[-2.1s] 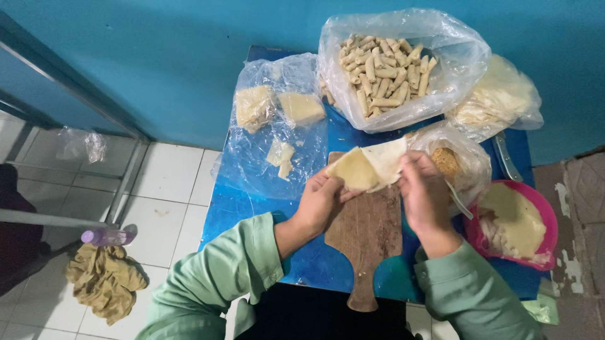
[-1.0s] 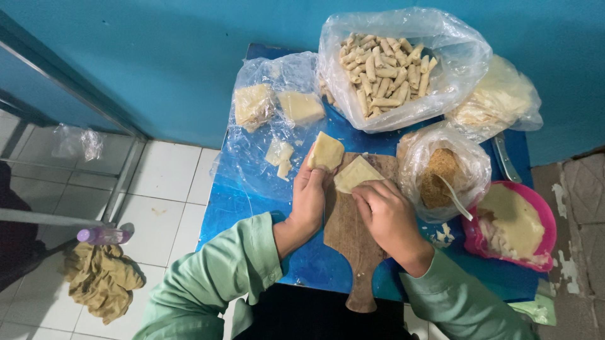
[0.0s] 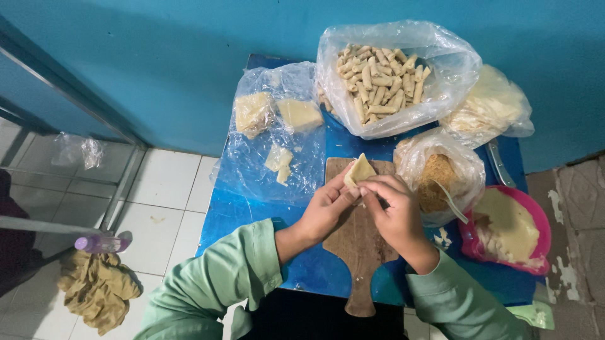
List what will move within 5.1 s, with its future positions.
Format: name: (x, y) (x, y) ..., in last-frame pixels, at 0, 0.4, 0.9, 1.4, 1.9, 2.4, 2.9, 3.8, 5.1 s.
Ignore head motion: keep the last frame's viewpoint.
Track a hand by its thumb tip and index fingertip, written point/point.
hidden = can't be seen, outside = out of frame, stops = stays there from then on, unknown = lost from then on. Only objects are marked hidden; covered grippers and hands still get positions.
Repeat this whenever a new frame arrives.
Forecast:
small stack of pale yellow pastry wrappers: (359, 173) (352, 180) (327, 156) (329, 161) (327, 161) (331, 164) (357, 178) (354, 187) (354, 183)
thin pastry wrapper: hidden (378, 172) (373, 174) (360, 186) (359, 186) (359, 188) (372, 203) hidden hidden
thin pastry wrapper: hidden hidden hidden hidden hidden hidden hidden (374, 188) (358, 216)
left hand: (354, 190)/(359, 163) (346, 188)/(360, 167) (321, 169)/(326, 156) (318, 170)/(318, 144) (319, 167)/(318, 145) (321, 174)/(322, 149) (337, 190)/(351, 165) (343, 195)/(349, 172) (339, 194)/(338, 159)
right hand: (363, 190)/(361, 182) (393, 174)/(386, 171) (386, 179)/(391, 175) (408, 180)/(414, 177) (357, 211)/(361, 197) (361, 215)/(360, 208) (359, 208)/(372, 192) (382, 193)/(379, 189) (367, 211)/(368, 204)

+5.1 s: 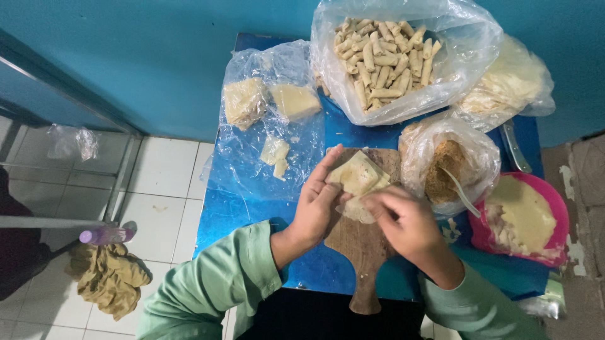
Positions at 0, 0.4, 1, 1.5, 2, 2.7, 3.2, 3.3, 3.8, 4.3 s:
small stack of pale yellow pastry wrappers: (356, 175) (366, 190) (368, 203) (359, 207) stops
stack of fan-shaped pastry wrappers: hidden hidden hidden hidden hidden hidden (291, 95) (291, 97) (293, 158) (308, 163)
left hand: (340, 184)/(339, 146) (358, 190)/(355, 153) (361, 207)/(358, 170) (276, 201)/(266, 206) (263, 173)/(252, 184) (286, 110)/(284, 107) (286, 97)/(281, 98) (289, 95)/(282, 89) (273, 166)/(269, 164) (288, 148)/(297, 153)
right hand: (371, 201)/(372, 193) (384, 190)/(391, 163) (374, 201)/(373, 173) (372, 195)/(375, 176) (370, 192)/(374, 175) (362, 192)/(366, 175) (359, 192)/(364, 176) (360, 193)/(364, 176) (365, 189)/(369, 172) (375, 180)/(380, 167)

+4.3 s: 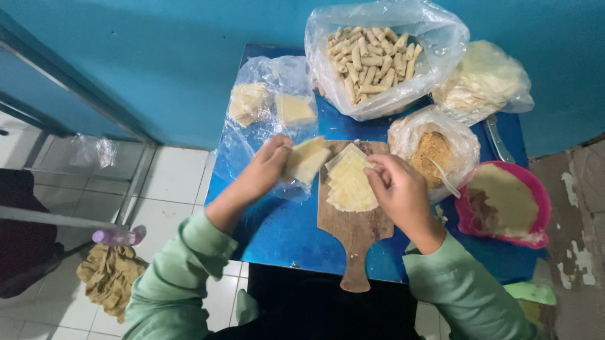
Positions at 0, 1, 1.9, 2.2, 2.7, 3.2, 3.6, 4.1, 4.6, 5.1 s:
stack of fan-shaped pastry wrappers: (306, 160) (357, 167) (319, 141) (322, 145) (338, 152) (357, 178) (318, 154) (322, 159) (332, 161) (364, 175)
thin pastry wrapper: hidden hidden hidden hidden hidden (371, 178) (356, 212) (353, 215) (352, 210) (350, 210)
left hand: (288, 145)/(296, 150) (338, 177)/(346, 173) (295, 143)/(306, 142) (299, 146)/(310, 143) (318, 156)/(327, 156) (331, 173)/(340, 174) (298, 150)/(307, 150) (301, 153)/(311, 154) (312, 154)/(321, 156) (349, 189)/(354, 189)
right hand: (367, 172)/(371, 160) (364, 189)/(364, 178) (355, 222)/(347, 196) (356, 212)/(355, 182) (354, 203)/(364, 176) (386, 183)/(389, 176) (368, 211)/(367, 206) (362, 210)/(364, 200) (363, 199)/(366, 194) (361, 198)/(366, 190)

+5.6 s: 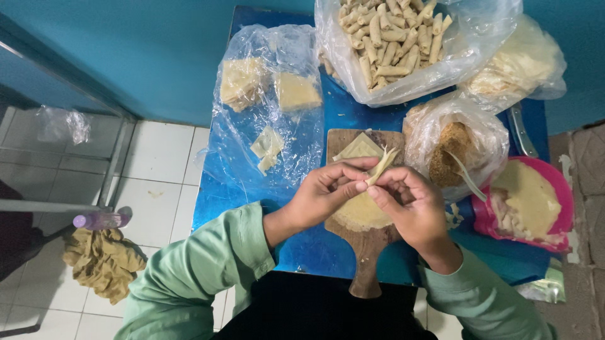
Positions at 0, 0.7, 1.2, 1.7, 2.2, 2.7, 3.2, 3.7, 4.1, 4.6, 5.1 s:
stack of fan-shaped pastry wrappers: (381, 166) (375, 161) (362, 165) (333, 149) (337, 157) (360, 169) (370, 176) (372, 174) (332, 156) (338, 163) (339, 165)
thin pastry wrapper: hidden hidden (376, 171) (371, 225) (361, 211) (363, 215) (363, 215) (363, 215) (363, 215) hidden hidden
thin pastry wrapper: hidden hidden hidden hidden hidden hidden hidden hidden (419, 194) (364, 224) (365, 245)
left hand: (361, 188)/(369, 182) (362, 184)/(365, 175) (344, 166)/(346, 163) (310, 142)/(314, 138) (315, 146)/(321, 142) (343, 159)/(345, 157) (367, 191)/(370, 186) (368, 195)/(371, 189) (321, 152)/(328, 150) stops
right hand: (375, 191)/(378, 185) (373, 187)/(375, 181) (396, 172)/(393, 169) (376, 217)/(376, 208) (369, 208)/(379, 186) (376, 206)/(389, 186) (379, 200)/(383, 193) (378, 200)/(387, 192) (442, 195)/(439, 186) (372, 220)/(371, 206) (367, 234)/(367, 197)

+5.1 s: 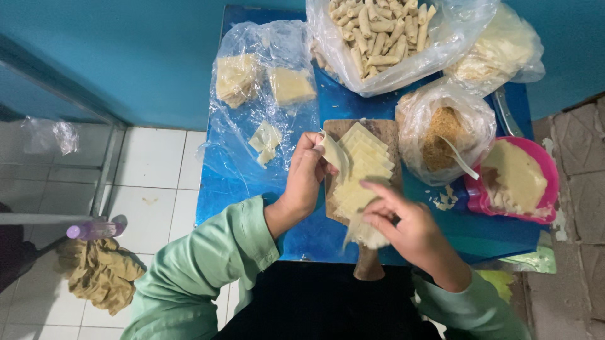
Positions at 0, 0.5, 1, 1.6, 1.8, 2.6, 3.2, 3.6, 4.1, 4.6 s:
stack of fan-shaped pastry wrappers: (335, 156) (335, 154) (296, 152) (283, 149) stops
thin pastry wrapper: (365, 229) (361, 208) (366, 213) stops
small lump of white paste: hidden hidden hidden hidden hidden (494, 199) (496, 201) (503, 192) (506, 197) (402, 206)
left hand: (319, 146)/(325, 146) (323, 149)/(326, 148) (281, 143)/(281, 127) (320, 197)/(320, 173) (329, 202)/(329, 185) (324, 195)/(323, 182) (321, 195)/(320, 183) (323, 194)/(321, 182) (329, 197)/(325, 175) (333, 196)/(331, 166)
right hand: (365, 220)/(363, 184) (370, 202)/(376, 172) (429, 221)/(441, 197) (500, 206)/(490, 199) (492, 203)/(485, 199) (494, 213)/(499, 200) (494, 210)/(499, 199) (498, 210)/(509, 194) (499, 210)/(511, 196) (415, 226)/(410, 205)

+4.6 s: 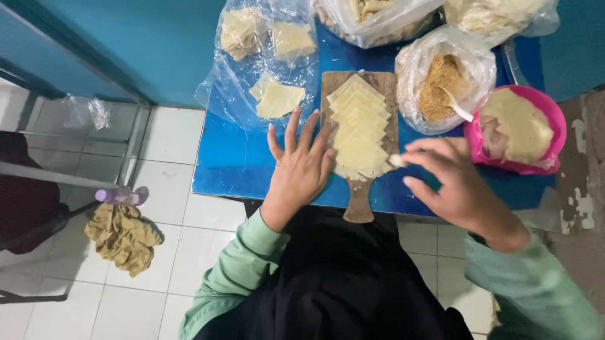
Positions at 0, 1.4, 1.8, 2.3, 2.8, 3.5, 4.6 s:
left hand: (330, 152)/(329, 121) (333, 165)/(328, 132) (339, 162)/(334, 126) (341, 161)/(333, 127) (340, 146)/(333, 110) (340, 148)/(334, 113) (339, 151)/(333, 116)
right hand: (410, 182)/(405, 159) (402, 173)/(378, 157) (388, 166)/(349, 159) (394, 135)/(359, 118) (386, 141)/(348, 123) (388, 128)/(349, 116) (384, 154)/(343, 144)

